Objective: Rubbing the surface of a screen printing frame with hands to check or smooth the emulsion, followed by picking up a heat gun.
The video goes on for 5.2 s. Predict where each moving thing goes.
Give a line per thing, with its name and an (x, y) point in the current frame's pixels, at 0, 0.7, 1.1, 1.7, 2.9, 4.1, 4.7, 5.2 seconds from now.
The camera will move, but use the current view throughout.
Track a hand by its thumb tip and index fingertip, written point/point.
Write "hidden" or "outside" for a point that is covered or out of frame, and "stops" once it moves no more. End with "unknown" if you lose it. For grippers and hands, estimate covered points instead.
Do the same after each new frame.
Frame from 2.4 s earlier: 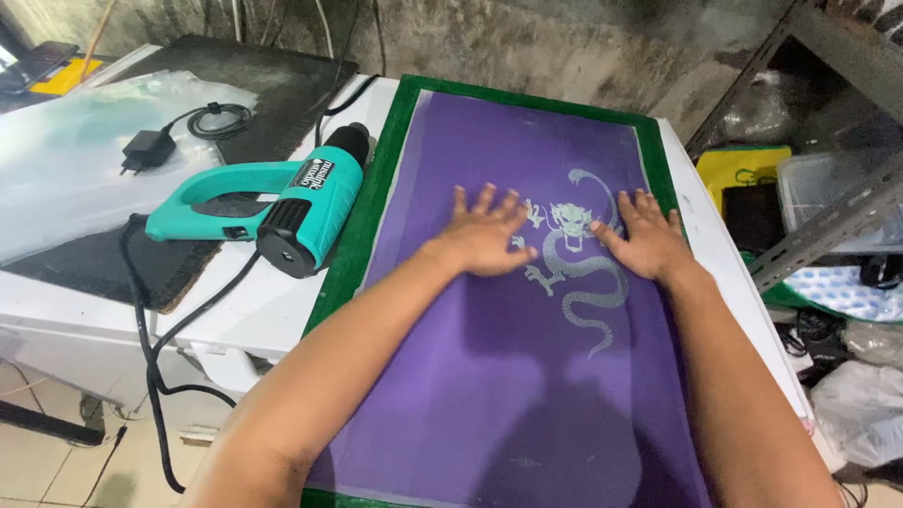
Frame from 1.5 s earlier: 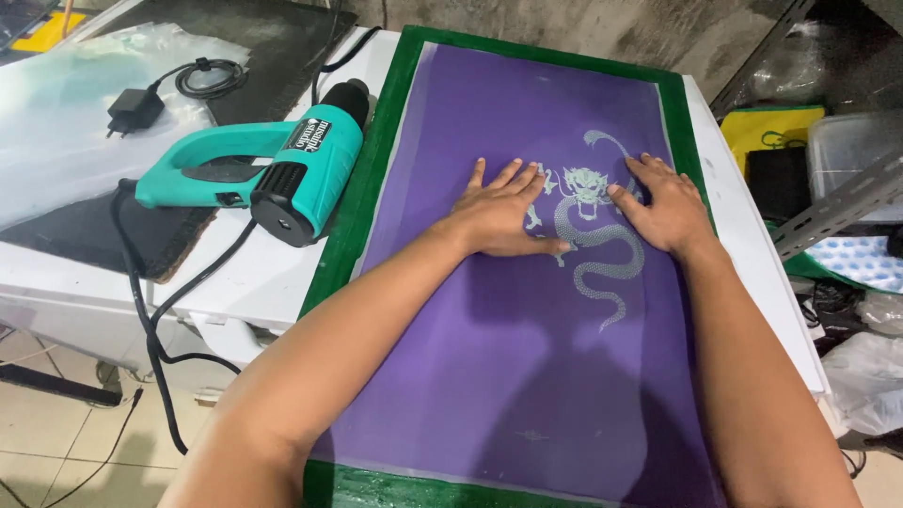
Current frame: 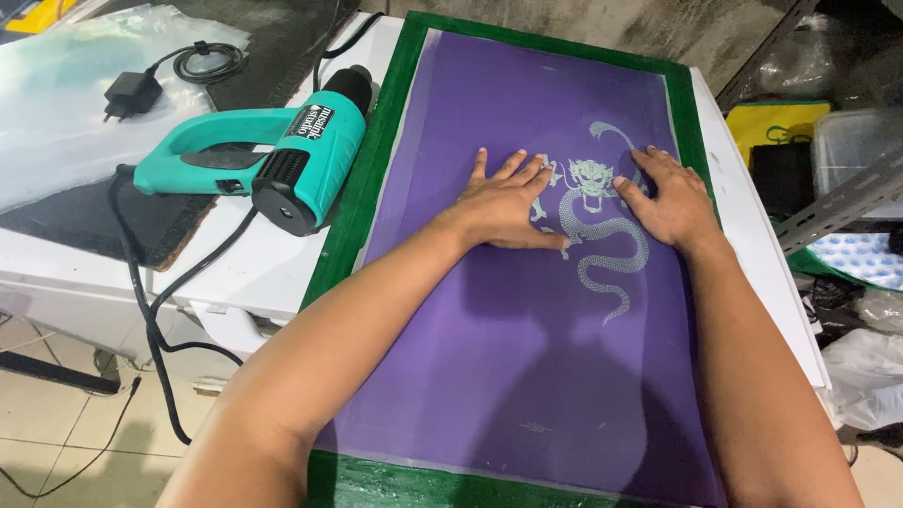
left hand: (572, 246)/(548, 171) (550, 214)/(550, 169) (568, 255)/(572, 197) (565, 229)/(574, 194) (566, 229)/(572, 194) (566, 230)/(573, 195) (567, 230)/(575, 194) (562, 223)/(571, 187)
right hand: (616, 178)/(632, 155) (618, 177)/(633, 154) (597, 198)/(630, 156) (625, 179)/(630, 154) (611, 179)/(630, 154) (613, 179)/(630, 154) (615, 179)/(631, 154) (569, 194)/(581, 159)

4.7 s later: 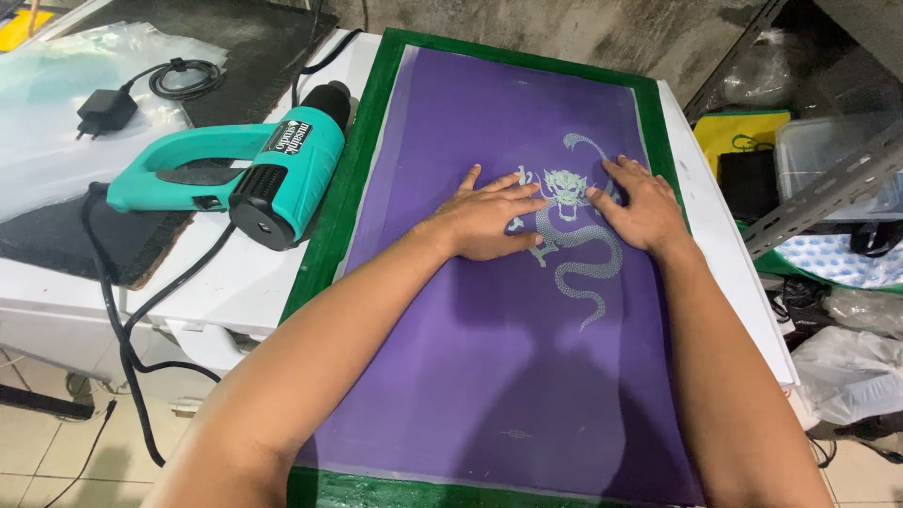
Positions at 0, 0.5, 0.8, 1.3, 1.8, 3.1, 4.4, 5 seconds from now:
left hand: (542, 238)/(549, 204) (537, 232)/(546, 197) (515, 213)/(529, 178) (526, 201)/(527, 177) (516, 187)/(522, 169) (536, 231)/(535, 193) (444, 152)/(407, 130) (559, 251)/(559, 209)
right hand: (588, 189)/(604, 164) (544, 204)/(556, 170) (497, 312)/(505, 244) (534, 302)/(511, 284) (424, 487)/(385, 419) (594, 189)/(614, 165) (597, 186)/(625, 168) (598, 186)/(625, 168)

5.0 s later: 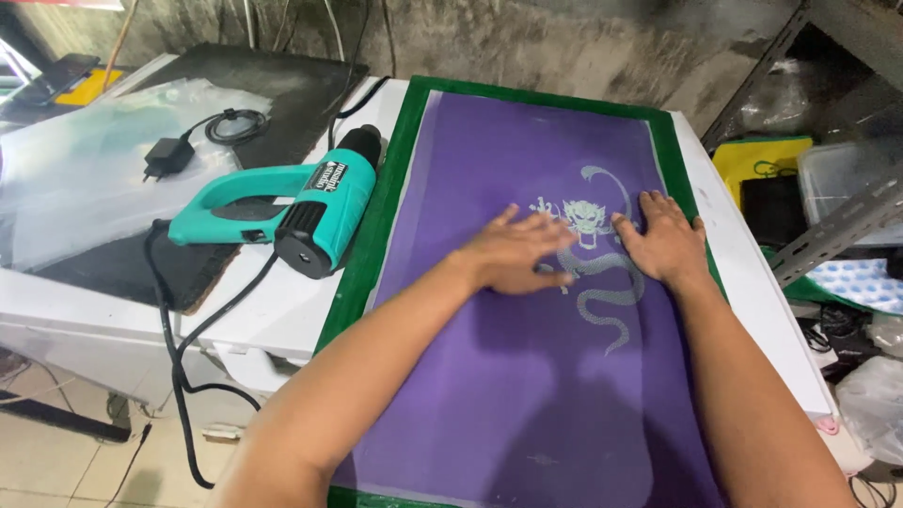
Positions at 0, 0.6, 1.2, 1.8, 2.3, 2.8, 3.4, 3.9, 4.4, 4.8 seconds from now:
left hand: (578, 275)/(577, 235) (436, 186)/(434, 158) (589, 314)/(594, 256) (506, 231)/(481, 184) (517, 229)/(518, 202) (588, 307)/(601, 268) (473, 197)/(456, 169) (582, 292)/(582, 240) (541, 244)/(537, 208) (542, 244)/(536, 208)
right hand: (616, 213)/(642, 195) (618, 213)/(640, 196) (614, 213)/(638, 196) (616, 215)/(638, 196) (614, 215)/(636, 196) (613, 215)/(636, 196) (614, 214)/(637, 197) (580, 230)/(576, 205) (585, 230)/(581, 203) (557, 227)/(575, 202)

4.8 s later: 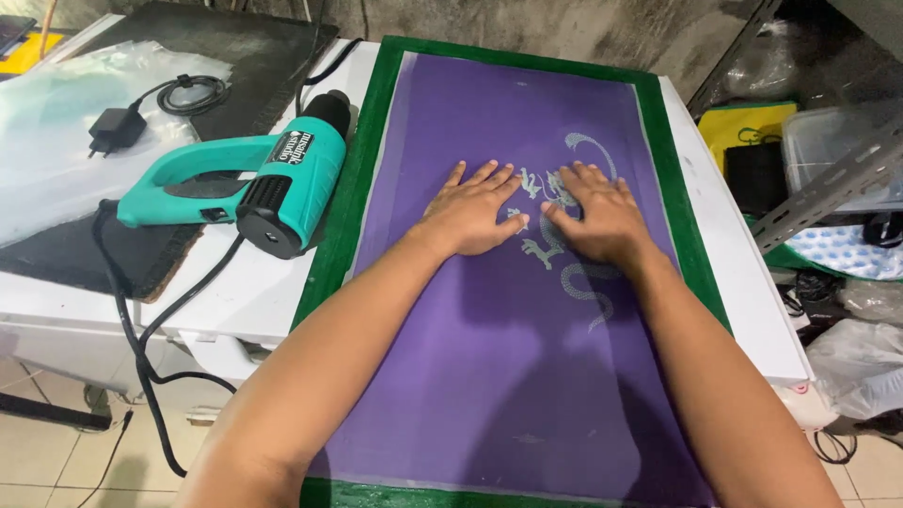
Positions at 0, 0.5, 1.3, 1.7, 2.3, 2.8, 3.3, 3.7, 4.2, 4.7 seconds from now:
left hand: (526, 217)/(520, 180) (525, 217)/(518, 179) (524, 216)/(521, 180) (522, 215)/(520, 179) (522, 215)/(520, 179) (523, 216)/(520, 179) (522, 215)/(521, 178) (521, 218)/(523, 159) (522, 217)/(522, 179) (522, 217)/(521, 179)
right hand: (541, 199)/(560, 172) (547, 205)/(548, 178) (532, 212)/(540, 178) (568, 202)/(592, 174) (535, 241)/(554, 179) (539, 244)/(556, 180) (553, 210)/(559, 175) (542, 212)/(553, 176) (543, 214)/(559, 164) (545, 214)/(566, 160)

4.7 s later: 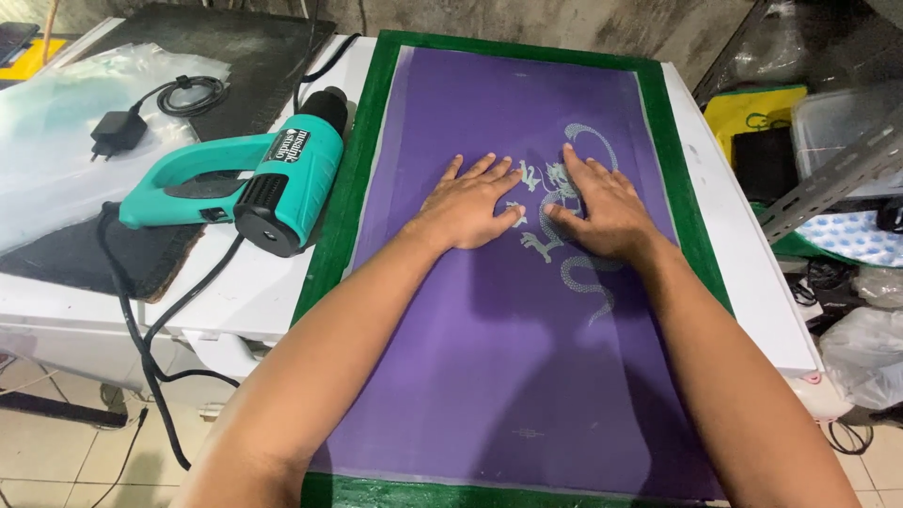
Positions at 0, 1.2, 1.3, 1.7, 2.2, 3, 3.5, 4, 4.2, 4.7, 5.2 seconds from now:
left hand: (520, 210)/(520, 172) (521, 210)/(520, 173) (513, 200)/(518, 172) (506, 187)/(510, 162) (498, 186)/(513, 168) (528, 226)/(531, 186) (540, 246)/(533, 186) (552, 251)/(549, 198) (598, 301)/(600, 243) (634, 444)/(628, 393) (603, 214)/(594, 173)
right hand: (545, 206)/(566, 151) (541, 206)/(554, 169) (541, 204)/(553, 170) (542, 202)/(553, 170) (544, 202)/(553, 168) (542, 199)/(556, 169) (565, 190)/(572, 162) (622, 175)/(642, 156) (622, 176)/(642, 156) (625, 173)/(650, 150) (599, 204)/(610, 166)

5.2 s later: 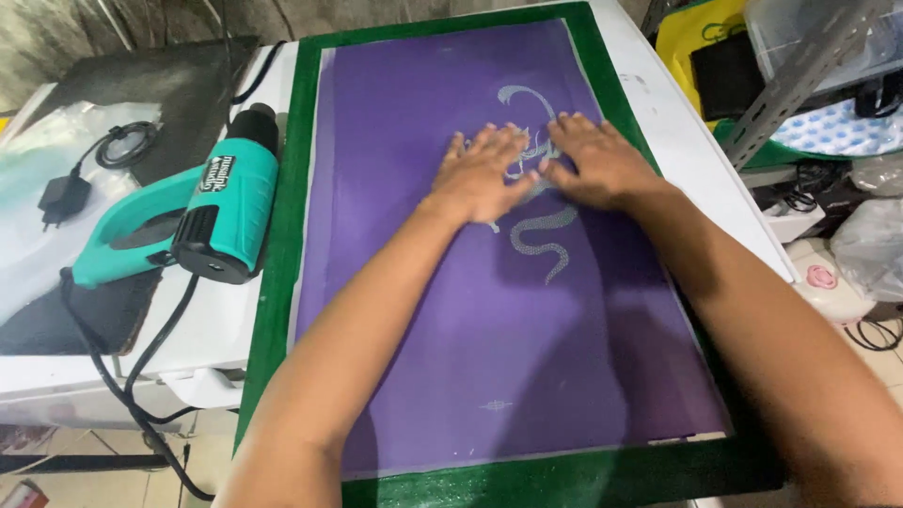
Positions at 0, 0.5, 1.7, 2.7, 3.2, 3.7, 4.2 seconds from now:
left hand: (539, 173)/(528, 132) (479, 169)/(460, 125) (474, 232)/(466, 182) (474, 233)/(466, 177) (475, 237)/(463, 166) (473, 236)/(468, 179) (472, 231)/(467, 176)
right hand: (539, 163)/(547, 120) (538, 376)/(502, 328) (574, 294)/(564, 258) (570, 298)/(566, 214) (568, 298)/(573, 207) (569, 299)/(551, 236) (570, 298)/(559, 228)

